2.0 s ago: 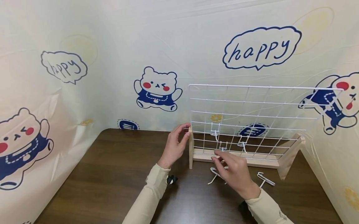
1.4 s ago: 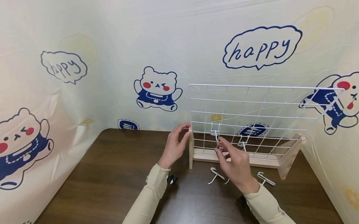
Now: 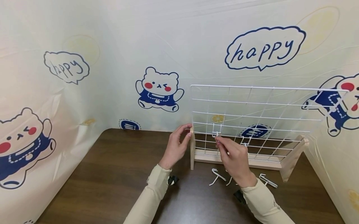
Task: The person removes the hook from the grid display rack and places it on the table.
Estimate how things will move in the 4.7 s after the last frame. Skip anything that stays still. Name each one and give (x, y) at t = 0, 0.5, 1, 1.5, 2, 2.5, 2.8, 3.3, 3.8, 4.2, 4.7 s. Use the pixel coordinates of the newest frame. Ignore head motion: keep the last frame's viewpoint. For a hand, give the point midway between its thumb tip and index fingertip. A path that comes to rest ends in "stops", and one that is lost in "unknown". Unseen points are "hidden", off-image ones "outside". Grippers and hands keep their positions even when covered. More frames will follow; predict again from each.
white metal hook: (217, 133) (217, 131) (216, 131) (213, 139) (209, 146) (206, 152) (205, 154) (205, 157) (203, 160) (201, 162) (200, 165)
right hand: (212, 141) (213, 138) (212, 140) (209, 146) (205, 155) (202, 160) (200, 161) (199, 163) (198, 165) (197, 167) (199, 171)

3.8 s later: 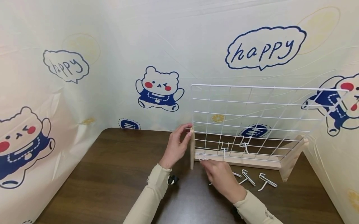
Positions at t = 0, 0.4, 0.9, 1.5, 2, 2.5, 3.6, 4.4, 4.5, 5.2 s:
white metal hook: (204, 159) (201, 161) (200, 165) (199, 168) (202, 169) stops
right hand: (198, 165) (197, 167) (199, 171) (200, 174) (196, 180) (197, 180) (196, 178) (209, 168) (211, 168) (230, 162)

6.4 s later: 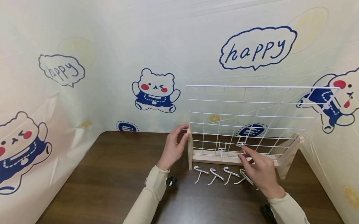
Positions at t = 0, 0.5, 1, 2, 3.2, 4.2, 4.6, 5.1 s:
white metal hook: (241, 144) (242, 144) (242, 144) (247, 145) (250, 165) (252, 177) (251, 180) (252, 184)
right hand: (236, 152) (235, 150) (238, 150) (243, 152) (248, 175) (249, 186) (247, 189) (248, 195)

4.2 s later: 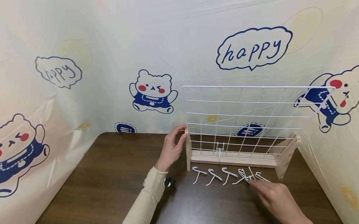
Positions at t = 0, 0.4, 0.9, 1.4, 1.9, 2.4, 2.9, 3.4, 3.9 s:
white metal hook: (250, 177) (249, 180) (250, 184) stops
right hand: (247, 186) (245, 189) (246, 195) (243, 195) (245, 200) stops

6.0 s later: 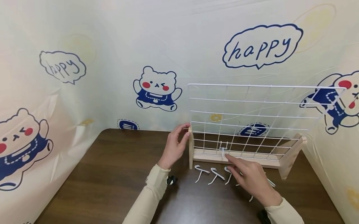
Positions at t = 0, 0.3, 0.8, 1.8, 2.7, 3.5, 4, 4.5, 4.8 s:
white metal hook: (223, 148) (223, 148) (223, 149) (224, 150) (225, 147) (227, 153) (231, 159) (235, 163) (236, 166)
right hand: (221, 162) (217, 158) (217, 159) (217, 156) (220, 155) (223, 161) (227, 168) (233, 172) (233, 174)

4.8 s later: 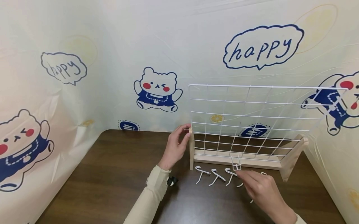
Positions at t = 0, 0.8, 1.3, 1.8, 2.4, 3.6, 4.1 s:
white metal hook: (237, 167) (237, 177) (236, 183) (235, 188) (232, 188) (229, 186) (229, 186)
right hand: (234, 175) (235, 185) (235, 193) (235, 199) (231, 199) (221, 202) (221, 202)

